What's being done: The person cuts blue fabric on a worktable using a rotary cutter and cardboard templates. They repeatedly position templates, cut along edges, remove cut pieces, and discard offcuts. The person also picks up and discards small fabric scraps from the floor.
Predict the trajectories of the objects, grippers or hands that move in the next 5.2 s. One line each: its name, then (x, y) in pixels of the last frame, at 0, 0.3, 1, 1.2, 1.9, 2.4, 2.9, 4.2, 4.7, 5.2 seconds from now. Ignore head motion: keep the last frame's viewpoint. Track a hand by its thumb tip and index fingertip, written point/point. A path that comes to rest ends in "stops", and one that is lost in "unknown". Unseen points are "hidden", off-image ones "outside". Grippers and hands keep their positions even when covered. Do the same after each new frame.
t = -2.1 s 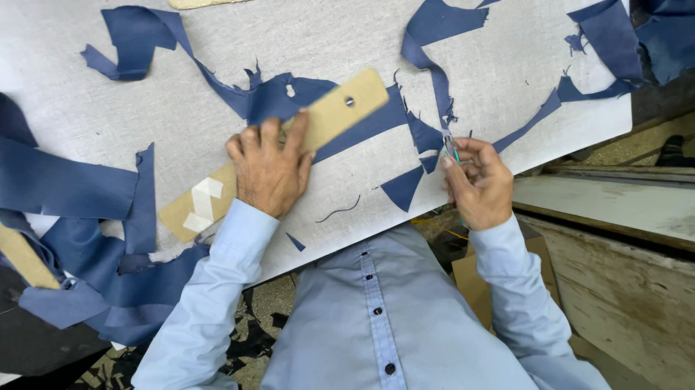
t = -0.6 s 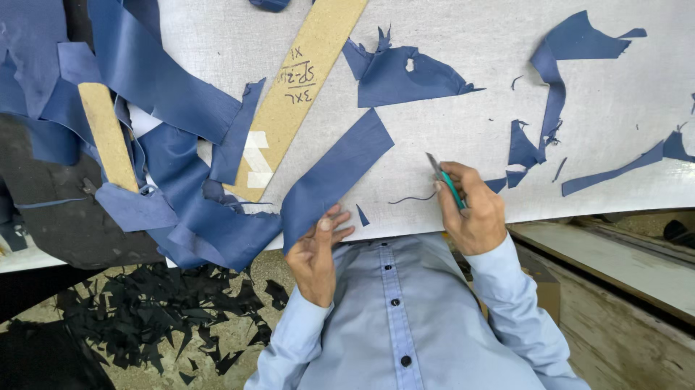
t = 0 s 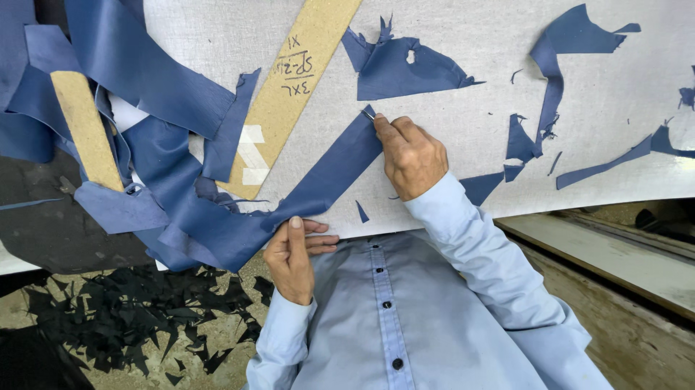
green-handled cutter knife: (371, 117) (433, 174) (471, 193) (467, 200) (495, 248) (678, 138) (525, 175) (574, 245) (623, 206) hidden
long cardboard template marked 3XL: (291, 81) (291, 81) (291, 81) (291, 81) (291, 81) (291, 81) (364, 152) (500, 205) (546, 158) (671, 107)
straight blue fabric strip: (331, 173) (335, 172) (307, 202) (132, 112) hidden hidden hidden hidden hidden hidden
triangular blue fabric offcut: (402, 69) (402, 69) (402, 69) (402, 69) (471, 140) (471, 178) (460, 179) hidden hidden hidden
curved blue fabric offcut: (556, 49) (556, 49) (556, 49) (556, 49) (556, 49) (528, 95) hidden hidden hidden hidden
four-sided blue fabric scrap: outside outside outside outside outside (692, 90) (582, 146) hidden hidden hidden
left hand: (295, 222)/(316, 227) (307, 221)/(321, 223) (306, 195)/(289, 201) (136, 127)/(93, 104) (440, 150)/(438, 122) (491, 126)/(496, 115) (374, 173)/(359, 132) (435, 227)/(414, 205) (450, 201)/(448, 171) (540, 239)/(551, 210)
right hand: (385, 135)/(380, 115) (444, 187)/(443, 172) (447, 179)/(463, 168) (445, 184)/(460, 170) (486, 231)/(499, 222) (672, 129)/(694, 130) (507, 164)/(520, 134) (560, 234)/(551, 218) (604, 203)/(598, 187) (645, 120)/(656, 111)

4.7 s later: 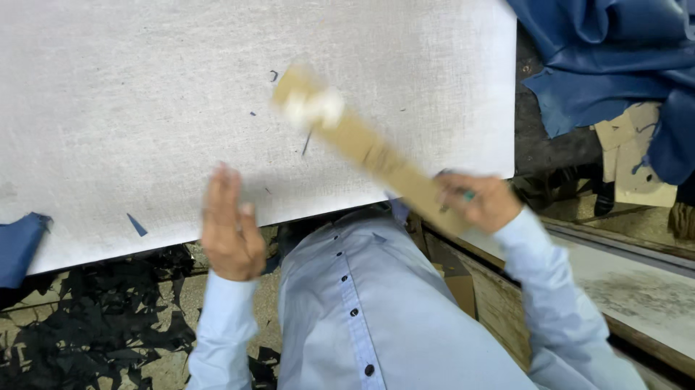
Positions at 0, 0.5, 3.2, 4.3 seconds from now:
green-handled cutter knife: (467, 195) hidden (404, 115) (510, 103)
long cardboard template marked 3XL: (371, 154) (506, 92) outside outside
long ragged blue fabric strip: hidden hidden (256, 95) (196, 108)
left hand: (250, 206)/(239, 176) (386, 239)/(386, 206) outside outside
right hand: (449, 194)/(443, 178) (494, 108)/(502, 97) (378, 104)/(391, 89) (462, 77)/(473, 88)

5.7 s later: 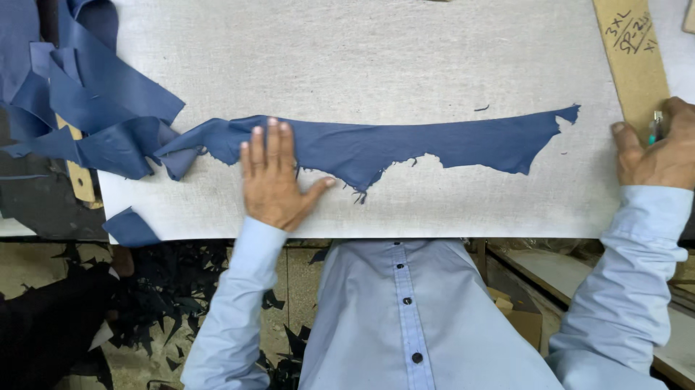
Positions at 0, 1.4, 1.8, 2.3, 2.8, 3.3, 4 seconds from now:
green-handled cutter knife: (655, 130) (508, 140) (440, 168) (463, 172) (485, 176) (464, 205) (426, 149)
long cardboard template marked 3XL: (632, 43) (404, 143) (414, 142) (421, 143) (421, 139) (426, 134) outside
long ragged blue fabric strip: (364, 148) (363, 174) (363, 174) (363, 174) (363, 174) (363, 174) (355, 150)
left hand: (338, 182)/(288, 124) (301, 163)/(300, 130) (299, 141)/(296, 115) (326, 141)/(322, 117) (327, 146)/(321, 115) (332, 142)/(329, 113) (273, 129)/(255, 107)
right hand: (626, 133)/(669, 109) (489, 146)/(507, 122) (446, 176)/(444, 161) (330, 170)/(318, 158) (496, 185)/(492, 174) (457, 203)/(464, 187) (423, 162)/(432, 145)

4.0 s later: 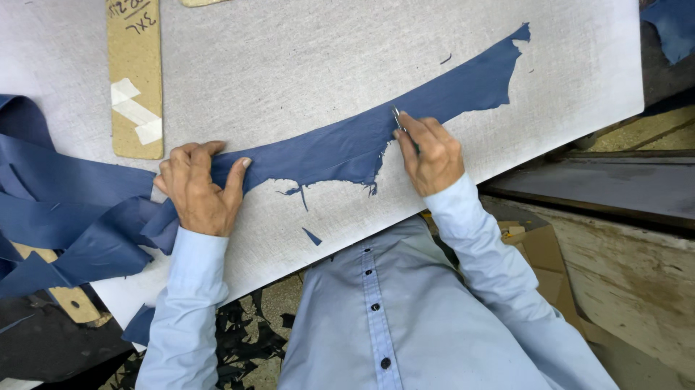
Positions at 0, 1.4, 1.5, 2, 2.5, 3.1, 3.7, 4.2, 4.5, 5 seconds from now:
green-handled cutter knife: (400, 121) (360, 202) (373, 205) (376, 200) (301, 230) (441, 171) (534, 138) (435, 124) (496, 100) (553, 81)
long ragged blue fabric strip: (337, 149) (163, 217) (186, 198) stops
wide blue fabric piece: hidden (329, 151) (337, 148) (143, 131) (243, 192) outside hidden hidden hidden hidden
left hand: (245, 164)/(219, 150) (247, 158)/(230, 144) (290, 159)/(265, 139) (129, 137)/(96, 132) (225, 198)/(203, 182) (5, 206)/outside (264, 158)/(261, 161) (396, 127)/(371, 105) stops
right hand: (401, 134)/(403, 115) (348, 214)/(350, 192) (353, 209)/(362, 187) (359, 196)/(361, 174) (275, 239)/(277, 227) (413, 177)/(412, 173) (521, 136)/(531, 109) (453, 119)/(439, 114) (442, 128)/(428, 120) (545, 75)/(546, 66)

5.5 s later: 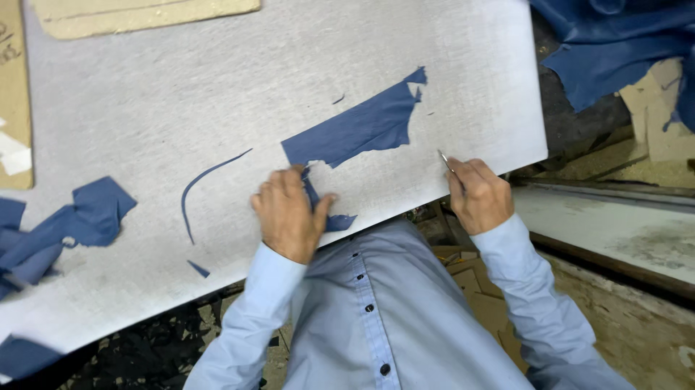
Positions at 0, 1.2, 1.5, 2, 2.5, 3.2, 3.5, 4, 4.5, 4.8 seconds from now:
green-handled cutter knife: (447, 164) (385, 200) (388, 198) (314, 238) (258, 197) (174, 190) (226, 186) (358, 116) (405, 93) (390, 116)
long ragged blue fabric strip: (71, 225) (71, 225) (71, 225) (71, 225) (71, 225) (58, 239) (73, 238) (146, 213) (211, 182) (322, 157)
notched blue fabric piece: (356, 130) (374, 118) (297, 130) (207, 263) outside outside stops
small square blue fabric scrap: (26, 355) (26, 355) (26, 355) (26, 355) (26, 355) (34, 345) (67, 349) hidden hidden hidden
left hand: (328, 194)/(298, 167) (355, 135)/(335, 115) (298, 144)/(285, 149) (193, 257)/(178, 246) outside (70, 324)/outside (54, 327)/(40, 337) (150, 250)/(108, 232) (137, 221)/(111, 211) (204, 223)/(198, 220)
right hand: (446, 165)/(446, 150) (365, 197)/(377, 178) (366, 193)/(374, 172) (290, 250)/(291, 254) (233, 208)/(230, 191) (167, 201)/(167, 173) (216, 181)/(218, 179) (348, 114)/(351, 107) (401, 94)/(407, 95) (465, 86)/(464, 88)

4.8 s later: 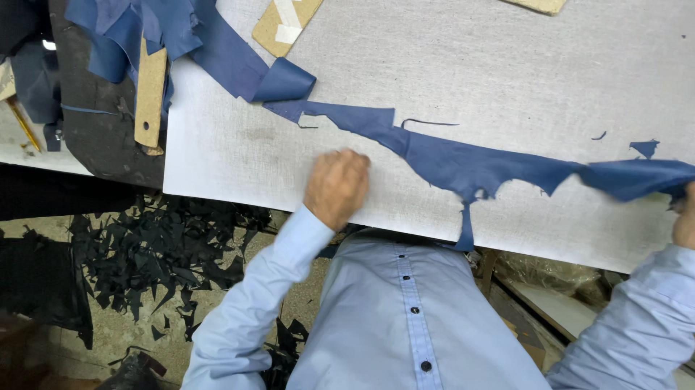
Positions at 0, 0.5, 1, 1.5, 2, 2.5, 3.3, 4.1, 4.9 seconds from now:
green-handled cutter knife: (580, 168) (538, 189) (446, 275) (486, 296) (679, 275) (618, 156) (604, 64) outside (537, 132)
long cardboard template marked 3XL: (287, 22) (287, 22) (287, 22) (287, 22) (287, 22) (287, 22) outside outside outside
long ragged blue fabric strip: (472, 168) (451, 155) (426, 202) (424, 211) hidden hidden hidden hidden hidden
large cardboard template with folded blue fabric: (538, 5) (538, 5) (538, 5) (538, 5) (538, 5) (538, 5) (538, 5) outside outside
left hand: (360, 163)/(359, 158) (252, 74)/(252, 54) (412, 175)/(405, 100) (402, 233)/(415, 192) (421, 262)/(426, 233) (398, 227)/(391, 197) (325, 14)/outside outside outside
right hand: (662, 182)/(659, 184) (520, 178)/(539, 169) (445, 280)/(446, 264) (480, 291)/(491, 289) (672, 258)/(691, 254) (607, 151)/(633, 142) (579, 48)/(606, 22) outside (504, 124)/(500, 121)

